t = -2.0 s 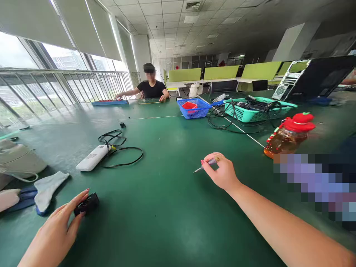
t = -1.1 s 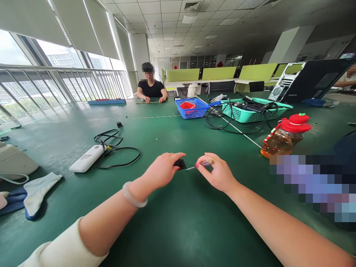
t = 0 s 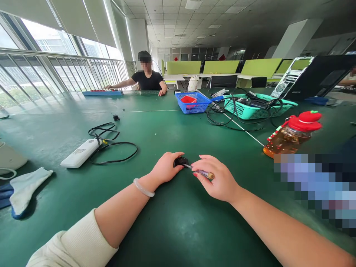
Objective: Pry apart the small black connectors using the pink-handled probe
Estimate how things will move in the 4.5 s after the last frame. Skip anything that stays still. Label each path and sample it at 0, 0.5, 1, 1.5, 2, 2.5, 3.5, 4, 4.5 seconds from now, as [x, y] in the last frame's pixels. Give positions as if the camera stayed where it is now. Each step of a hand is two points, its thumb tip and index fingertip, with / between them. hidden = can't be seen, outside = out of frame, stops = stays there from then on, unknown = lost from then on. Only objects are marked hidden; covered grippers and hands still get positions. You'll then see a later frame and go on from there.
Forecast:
pink-handled probe: [200, 171] [197, 175] [194, 179] [203, 158] stops
right hand: [197, 172]/[192, 172] [192, 173]/[192, 175] [198, 176]/[186, 179] [201, 157]/[200, 159] [204, 154]/[204, 157] [201, 160]/[200, 162] [202, 157]/[201, 157] [203, 157]/[202, 151] [201, 158]/[202, 152]

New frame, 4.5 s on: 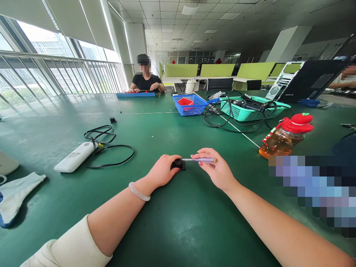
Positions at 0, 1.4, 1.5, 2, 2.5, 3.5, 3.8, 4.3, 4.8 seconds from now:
pink-handled probe: [201, 159] [202, 157] [202, 159] [199, 165] [195, 173] [191, 177] [186, 184] [188, 182] [189, 181]
right hand: [198, 161]/[198, 154] [203, 154]/[203, 156] [202, 156]/[202, 158] [196, 166]/[196, 167] [190, 172]/[188, 174] [192, 177]/[186, 180] [190, 184]/[181, 187] [192, 187]/[182, 190] [185, 189]/[185, 192]

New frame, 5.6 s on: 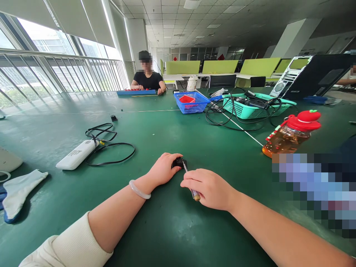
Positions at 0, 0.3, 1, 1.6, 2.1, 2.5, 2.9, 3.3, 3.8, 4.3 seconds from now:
pink-handled probe: [191, 184] [190, 183] [188, 181] [190, 177] [190, 181] [189, 180] [189, 178] [192, 178] [203, 163] [199, 165]
right hand: [196, 184]/[183, 188] [196, 187]/[183, 191] [193, 185]/[183, 190] [195, 183]/[186, 188] [195, 185]/[186, 191] [196, 185]/[187, 191] [196, 184]/[186, 189] [194, 177]/[190, 181] [198, 162]/[194, 165] [193, 165]/[193, 168]

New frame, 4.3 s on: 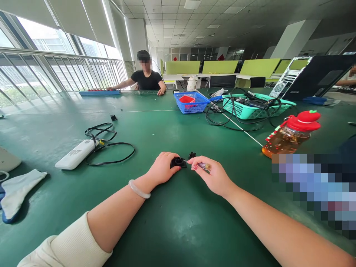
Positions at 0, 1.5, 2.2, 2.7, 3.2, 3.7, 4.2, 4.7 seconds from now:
pink-handled probe: [199, 165] [200, 174] [200, 168] [218, 154] [213, 153] [212, 153] [215, 150] [211, 155]
small black connector insert: [192, 155] [192, 155] [192, 155] [192, 155] [192, 155] [190, 156] [189, 156] [185, 161]
black connector cover: hidden hidden [173, 165] [177, 151] hidden hidden hidden hidden
left hand: [179, 167]/[180, 159] [182, 171]/[183, 158] [182, 169]/[184, 158] [173, 156]/[178, 146] [174, 157]/[175, 159] [182, 168]/[182, 162] [180, 167]/[180, 160] [184, 169]/[183, 155]
right hand: [193, 165]/[193, 168] [195, 175]/[191, 179] [193, 168]/[190, 172] [213, 150]/[209, 155] [208, 148]/[206, 151] [209, 148]/[205, 151] [212, 147]/[209, 149] [208, 150]/[205, 153]

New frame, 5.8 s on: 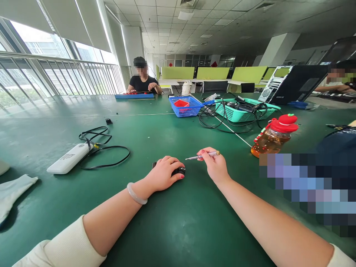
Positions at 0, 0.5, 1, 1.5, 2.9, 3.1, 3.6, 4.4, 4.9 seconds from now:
black connector housing: [177, 171] [168, 181] [78, 196] [57, 208] [60, 204] stops
small black connector insert: [182, 171] [174, 182] [88, 191] [48, 193] hidden hidden hidden hidden hidden
black connector cover: [155, 165] [146, 175] hidden hidden [41, 212] [42, 210] stops
left hand: [184, 175]/[186, 168] [174, 184]/[175, 182] [90, 190]/[90, 189] [54, 193]/[50, 193] [68, 206]/[68, 195] [66, 201]/[65, 193] [65, 201]/[67, 191] [66, 201]/[67, 193] [68, 201]/[67, 194]

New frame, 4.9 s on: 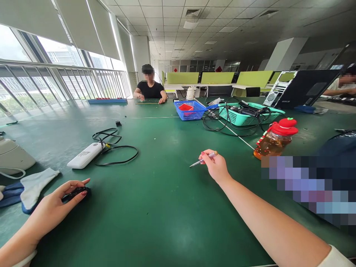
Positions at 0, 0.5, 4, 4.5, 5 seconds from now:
black connector cover: [67, 198] [68, 198] hidden hidden [83, 188]

